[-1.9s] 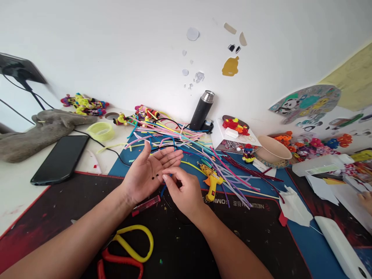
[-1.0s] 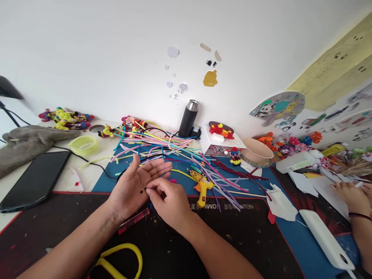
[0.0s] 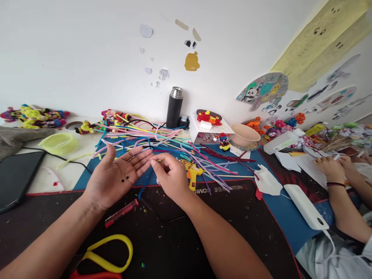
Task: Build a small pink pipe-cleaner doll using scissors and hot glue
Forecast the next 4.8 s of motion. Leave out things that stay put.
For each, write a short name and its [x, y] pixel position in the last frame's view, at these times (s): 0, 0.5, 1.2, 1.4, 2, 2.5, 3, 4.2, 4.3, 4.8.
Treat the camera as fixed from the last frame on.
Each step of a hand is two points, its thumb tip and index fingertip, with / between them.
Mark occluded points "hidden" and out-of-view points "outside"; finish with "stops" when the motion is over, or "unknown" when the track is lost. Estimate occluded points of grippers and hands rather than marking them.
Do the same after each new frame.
small black bead: [123, 181] [124, 181] [126, 185] [126, 185] [127, 186] stops
left hand: [112, 145]/[141, 145] [114, 144]/[142, 147] [118, 143]/[148, 149] [117, 143]/[147, 150] [124, 143]/[149, 154] [126, 144]/[150, 155] [124, 147]/[147, 154] [126, 145]/[153, 156] [125, 145]/[152, 155] [124, 145]/[147, 154]
right hand: [151, 161]/[149, 162] [144, 169]/[141, 168] [133, 182]/[131, 180] [133, 183]/[130, 181] [137, 182]/[136, 183] [136, 180]/[136, 181] [138, 176]/[137, 178] [136, 180]/[141, 180] [135, 180]/[141, 179] [137, 177]/[138, 178]

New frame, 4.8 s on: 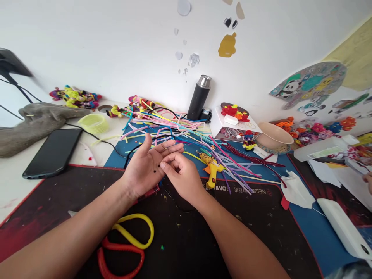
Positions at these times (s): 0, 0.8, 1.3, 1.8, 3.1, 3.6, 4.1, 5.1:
left hand: [152, 130]/[173, 142] [150, 130]/[175, 143] [148, 130]/[173, 141] [152, 131]/[176, 143] [152, 129]/[174, 142] [158, 133]/[173, 145] [175, 143]/[164, 158] [182, 152]/[175, 155]
right hand: [161, 164]/[162, 165] [160, 164]/[163, 166] [157, 167]/[163, 170] [155, 170]/[161, 172] [159, 168]/[158, 169] [167, 159]/[168, 162] [174, 152]/[176, 155] [175, 149]/[177, 153]

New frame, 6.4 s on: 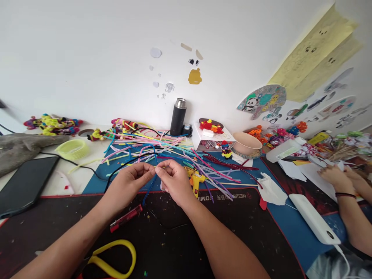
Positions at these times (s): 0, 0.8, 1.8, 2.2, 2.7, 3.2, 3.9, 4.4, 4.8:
right hand: [154, 166]/[158, 169] [173, 153]/[174, 157] [168, 155]/[170, 160] [169, 155]/[171, 160] [151, 170]/[153, 174] [171, 155]/[172, 158] [189, 188]/[198, 189] [193, 186]/[197, 187] [196, 184]/[199, 186]

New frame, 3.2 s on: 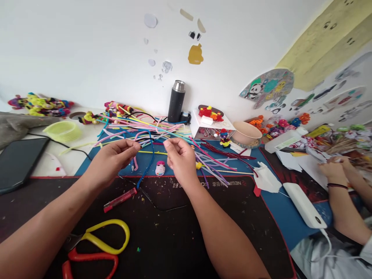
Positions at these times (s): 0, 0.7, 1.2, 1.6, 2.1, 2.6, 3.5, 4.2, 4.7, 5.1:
left hand: [143, 144]/[139, 150] [146, 145]/[140, 152] [145, 144]/[141, 154] [147, 150]/[141, 157] [168, 163]/[162, 170] [174, 166]/[172, 170] [188, 142]/[186, 150] [194, 139]/[190, 153] [174, 120]/[182, 141] [179, 129]/[177, 138]
right hand: [166, 140]/[167, 143] [185, 174]/[194, 176] [189, 173]/[193, 173] [191, 171]/[194, 173] [191, 172]/[193, 173] [190, 174]/[192, 174] [189, 174]/[191, 175] stops

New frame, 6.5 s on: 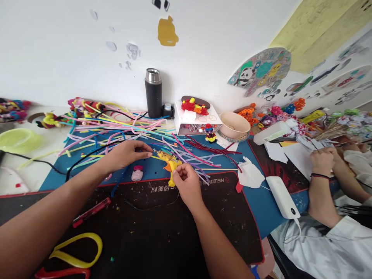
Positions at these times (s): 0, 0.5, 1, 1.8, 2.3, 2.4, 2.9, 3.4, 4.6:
left hand: [154, 154]/[151, 154] [157, 154]/[153, 155] [158, 154]/[153, 156] [156, 149]/[151, 152] [156, 151]/[151, 155] [156, 151]/[151, 155] [133, 145]/[127, 155] [156, 199]/[157, 198] [171, 191]/[166, 197]
right hand: [174, 171]/[176, 173] [173, 172]/[176, 173] [174, 171]/[176, 173] [172, 173]/[174, 174] [172, 173]/[174, 174] [172, 173]/[174, 174] [171, 174]/[173, 175] [171, 174]/[174, 175] [172, 178]/[165, 177]

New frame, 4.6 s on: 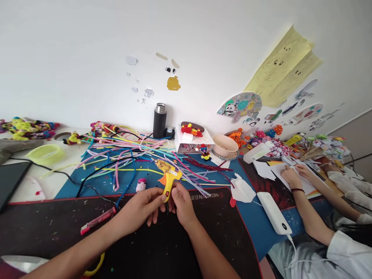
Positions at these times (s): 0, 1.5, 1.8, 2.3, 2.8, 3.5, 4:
yellow hot glue gun: [170, 177] [168, 183] [168, 184] [167, 184] [172, 188] stops
left hand: [172, 194]/[167, 204] [152, 173]/[152, 177] [154, 173]/[151, 177] [154, 179]/[150, 186] [111, 193]/[98, 209] [86, 204]/[92, 206] [88, 202]/[95, 201]
right hand: [173, 185]/[165, 188] [168, 180]/[155, 191] [168, 180]/[153, 192] [167, 181]/[153, 193] [170, 183]/[159, 194] stops

